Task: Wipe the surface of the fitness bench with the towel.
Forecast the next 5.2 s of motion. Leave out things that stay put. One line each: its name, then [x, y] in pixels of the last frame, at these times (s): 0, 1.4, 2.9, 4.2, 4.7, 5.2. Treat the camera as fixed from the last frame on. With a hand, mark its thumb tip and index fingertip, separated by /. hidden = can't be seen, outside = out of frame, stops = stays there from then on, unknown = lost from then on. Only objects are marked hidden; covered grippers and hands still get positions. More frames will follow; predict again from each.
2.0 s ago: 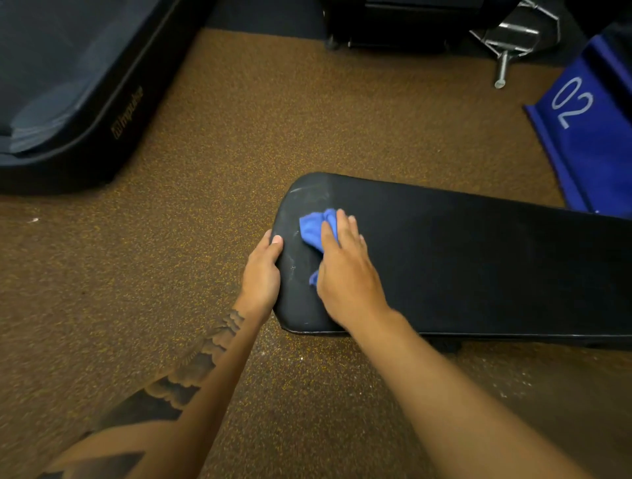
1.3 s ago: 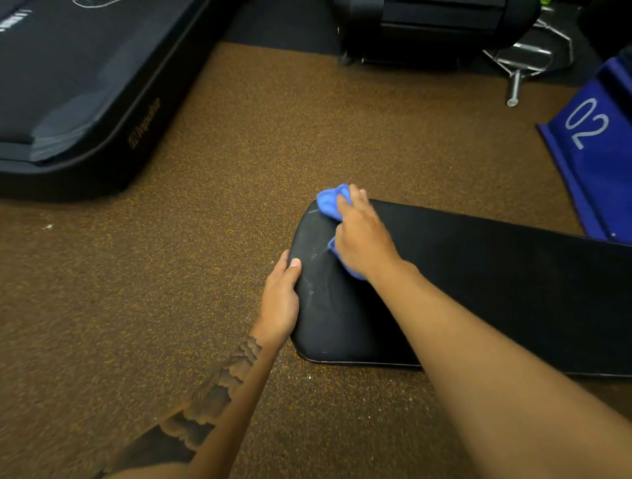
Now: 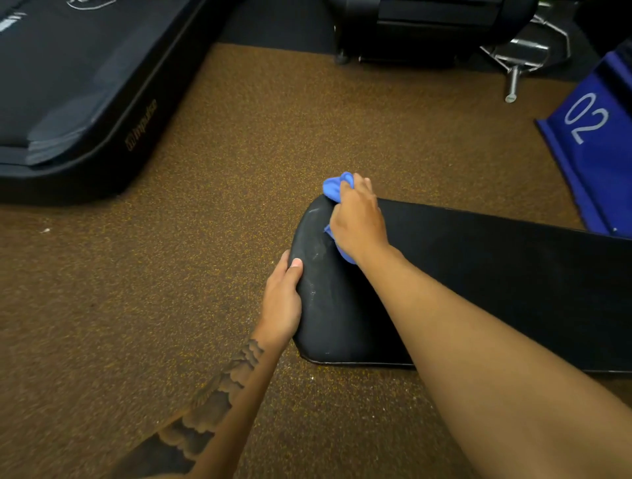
blue towel: [339, 194] [325, 194] [322, 242] [339, 265] [353, 325] [320, 320]
left hand: [302, 256]/[297, 247] [300, 257]/[297, 247] [284, 244]/[305, 250] [284, 253]/[315, 255] stops
right hand: [340, 218]/[342, 190] [333, 217]/[325, 200] [312, 269]/[306, 235] [332, 303]/[330, 274] [381, 358]/[359, 322] [337, 356]/[321, 320]

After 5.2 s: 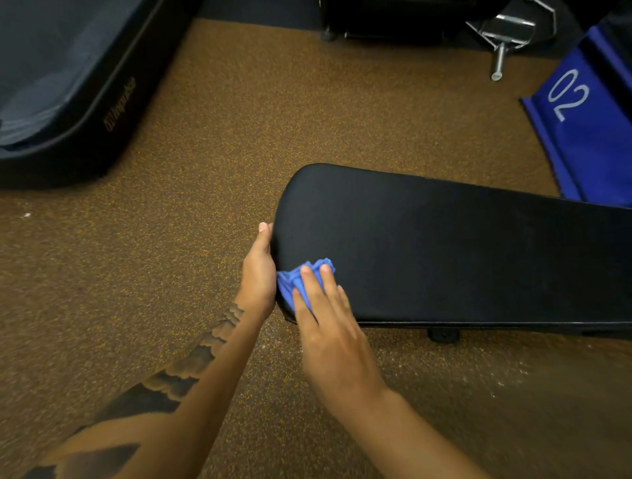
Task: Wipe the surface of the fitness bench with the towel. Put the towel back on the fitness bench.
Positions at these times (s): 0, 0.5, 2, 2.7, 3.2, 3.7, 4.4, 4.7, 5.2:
blue towel: [302, 282] [323, 208] [326, 259] [326, 277] [328, 276] [329, 272] [334, 271] [338, 276] [535, 192]
left hand: [267, 226]/[296, 226] [269, 226]/[297, 225] [273, 222]/[308, 238] [311, 282]/[346, 249] [303, 276]/[341, 257] [304, 264]/[339, 258] [307, 257]/[340, 254] [297, 260]/[336, 256] [497, 124]/[576, 122]
right hand: [318, 314]/[303, 284] [330, 211]/[328, 176] [297, 286]/[292, 240] [302, 307]/[351, 268] [310, 316]/[346, 276] [329, 309]/[342, 277] [336, 320]/[352, 275] [348, 327]/[361, 276] [559, 293]/[619, 173]

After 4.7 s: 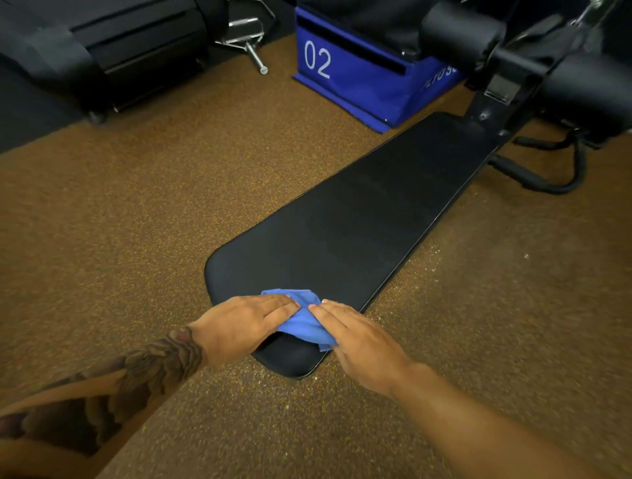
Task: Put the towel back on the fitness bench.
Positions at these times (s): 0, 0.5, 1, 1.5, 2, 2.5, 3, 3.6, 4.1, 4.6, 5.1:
blue towel: [303, 318] [374, 213] hidden hidden outside outside [625, 64] [631, 64] [628, 65] [629, 69] outside
left hand: [265, 334]/[290, 306] [329, 193]/[362, 166] unknown
right hand: [339, 343]/[318, 306] [421, 249]/[397, 180] unknown

